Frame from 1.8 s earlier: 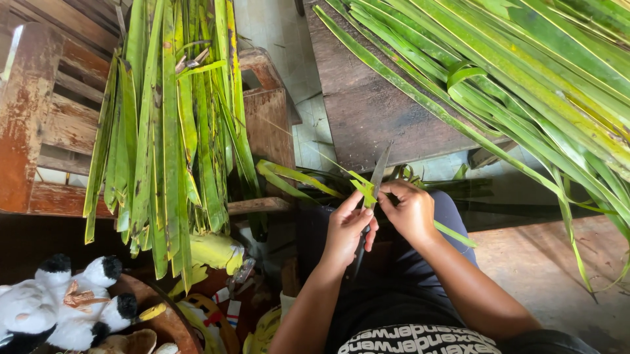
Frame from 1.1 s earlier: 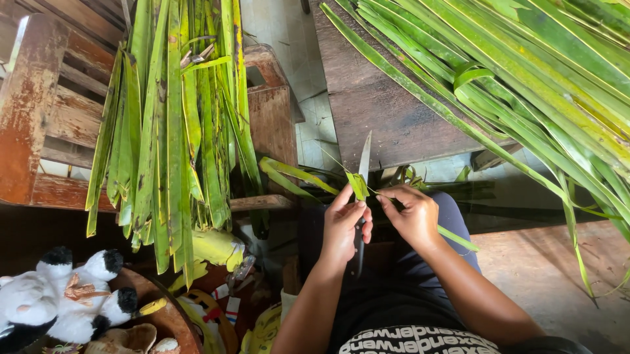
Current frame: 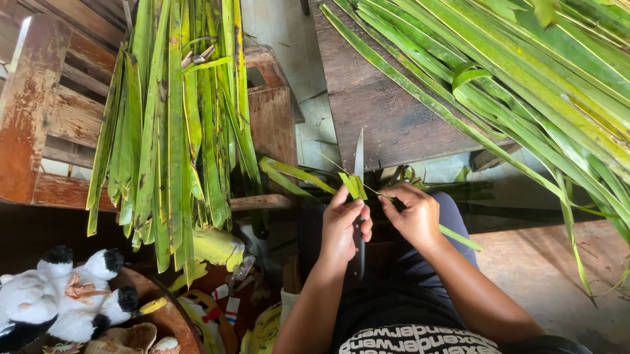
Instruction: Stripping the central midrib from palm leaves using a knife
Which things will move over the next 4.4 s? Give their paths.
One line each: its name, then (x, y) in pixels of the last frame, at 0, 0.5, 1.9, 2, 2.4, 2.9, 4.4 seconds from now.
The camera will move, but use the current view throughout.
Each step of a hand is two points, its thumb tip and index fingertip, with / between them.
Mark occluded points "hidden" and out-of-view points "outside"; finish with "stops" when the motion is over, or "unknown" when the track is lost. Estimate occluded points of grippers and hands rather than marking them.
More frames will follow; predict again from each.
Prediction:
black-handled knife: (358, 200) (356, 202) (366, 201) (363, 201) (375, 208) (370, 210) (372, 204)
left hand: (360, 202)/(348, 178) (359, 201)/(339, 176) (363, 203)/(359, 180) (361, 203)/(357, 179) (374, 210)/(370, 183) (369, 207)/(369, 185) (371, 202)/(367, 181)

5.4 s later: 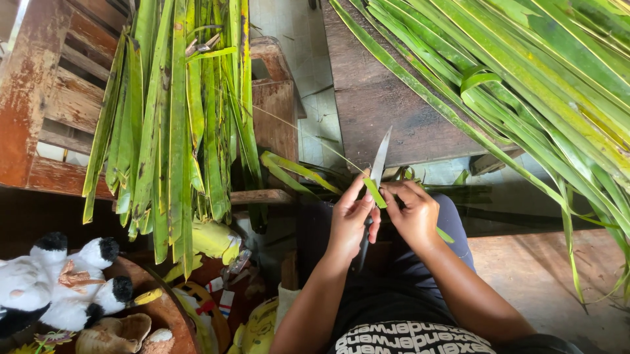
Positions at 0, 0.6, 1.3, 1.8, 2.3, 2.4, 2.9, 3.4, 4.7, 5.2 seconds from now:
black-handled knife: (371, 197) (375, 198) (380, 203) (369, 196) (370, 198) (370, 197) (355, 193) (369, 196) (362, 192) (364, 190)
left hand: (372, 195)/(366, 170) (372, 203)/(371, 175) (379, 206)/(378, 180) (367, 198)/(364, 173) (369, 200)/(366, 175) (368, 199)/(365, 175) (351, 193)/(341, 170) (367, 199)/(364, 175) (359, 196)/(355, 171) (360, 198)/(355, 171)

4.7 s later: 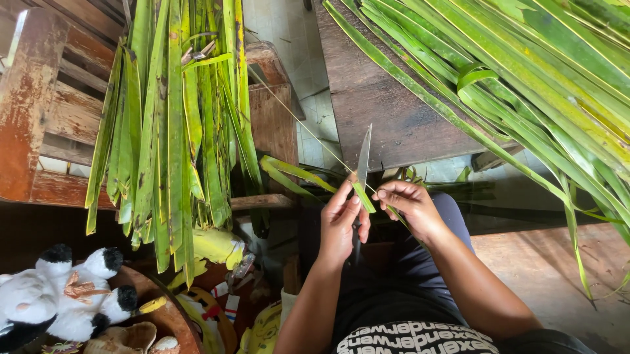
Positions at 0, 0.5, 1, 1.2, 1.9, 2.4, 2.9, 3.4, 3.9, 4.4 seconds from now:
black-handled knife: (359, 194) (362, 193) (361, 193) (368, 196) (370, 193) (365, 194) (368, 194) (369, 194) (372, 196) (362, 193)
left hand: (356, 199)/(352, 173) (358, 200)/(352, 174) (358, 199)/(351, 174) (365, 201)/(362, 176) (366, 201)/(363, 175) (361, 201)/(356, 177) (364, 202)/(361, 175) (365, 202)/(360, 176) (368, 204)/(365, 177) (358, 201)/(354, 177)
right hand: (382, 193)/(377, 195) (377, 188)/(374, 190) (374, 187)/(372, 189) (374, 181)/(372, 187) (378, 185)/(376, 185) stops

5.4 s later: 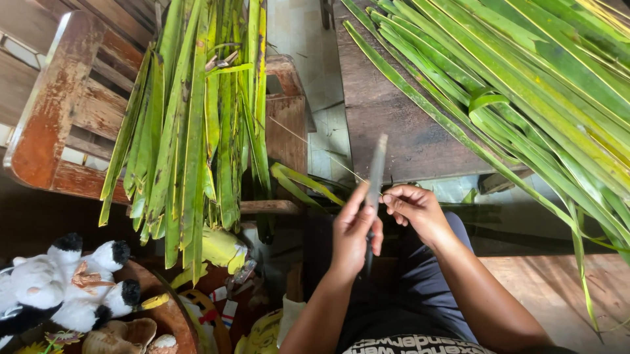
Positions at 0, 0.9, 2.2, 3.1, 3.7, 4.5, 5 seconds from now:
black-handled knife: (372, 204) (377, 206) (356, 202) (359, 202) (375, 209) (352, 201) (368, 204)
left hand: (370, 208)/(363, 182) (375, 211)/(374, 189) (353, 204)/(346, 182) (357, 204)/(351, 183) (374, 212)/(371, 191) (348, 201)/(343, 181) (367, 207)/(362, 185)

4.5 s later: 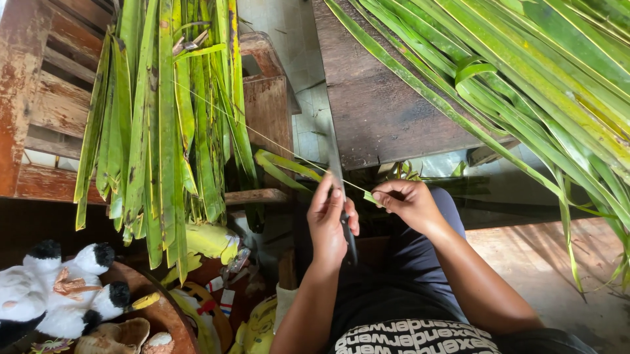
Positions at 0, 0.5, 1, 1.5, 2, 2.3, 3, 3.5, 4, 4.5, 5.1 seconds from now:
black-handled knife: (340, 192) (356, 194) (363, 195) (339, 191) (374, 205) (372, 205) (370, 199) (366, 193) (371, 198) (365, 195) (365, 193)
palm leaf with thin bared midrib: (355, 187) (362, 185) (366, 186) (359, 182) (373, 182) (372, 183) (371, 185) (367, 183) (375, 176) (371, 181) (370, 182)
left hand: (336, 193)/(329, 172) (355, 197)/(349, 175) (362, 199)/(359, 177) (336, 192)/(325, 171) (373, 209)/(366, 180) (369, 206)/(364, 181) (368, 202)/(365, 180) (363, 196)/(361, 176) (369, 199)/(365, 174) (363, 195)/(359, 172) (364, 193)/(361, 172)

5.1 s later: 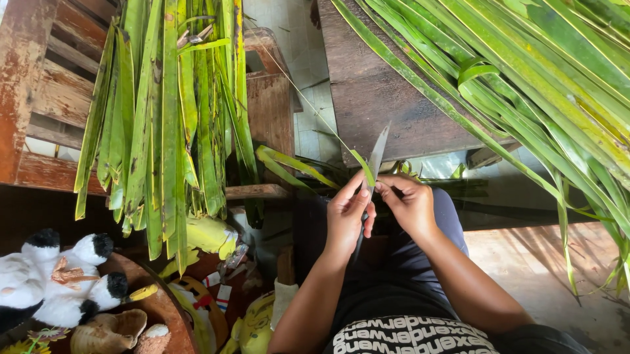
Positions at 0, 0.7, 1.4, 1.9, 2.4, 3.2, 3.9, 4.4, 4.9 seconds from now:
black-handled knife: (367, 192) (355, 185) (358, 184) (340, 183) (368, 192) (352, 184) (350, 182) (385, 203) (381, 199)
left hand: (366, 192)/(363, 170) (353, 184)/(346, 165) (356, 186)/(350, 165) (337, 181)/(325, 160) (365, 194)/(360, 171) (349, 184)/(338, 162) (348, 185)/(342, 164) (383, 205)/(379, 176) (379, 199)/(377, 176)
right hand: (377, 187)/(374, 183) (378, 192)/(374, 189) (382, 191)/(378, 187) (388, 192)/(384, 188) (387, 191)/(384, 187) (384, 193)/(380, 188) (382, 196)/(378, 194) (387, 188)/(389, 192) (389, 186)/(390, 189)

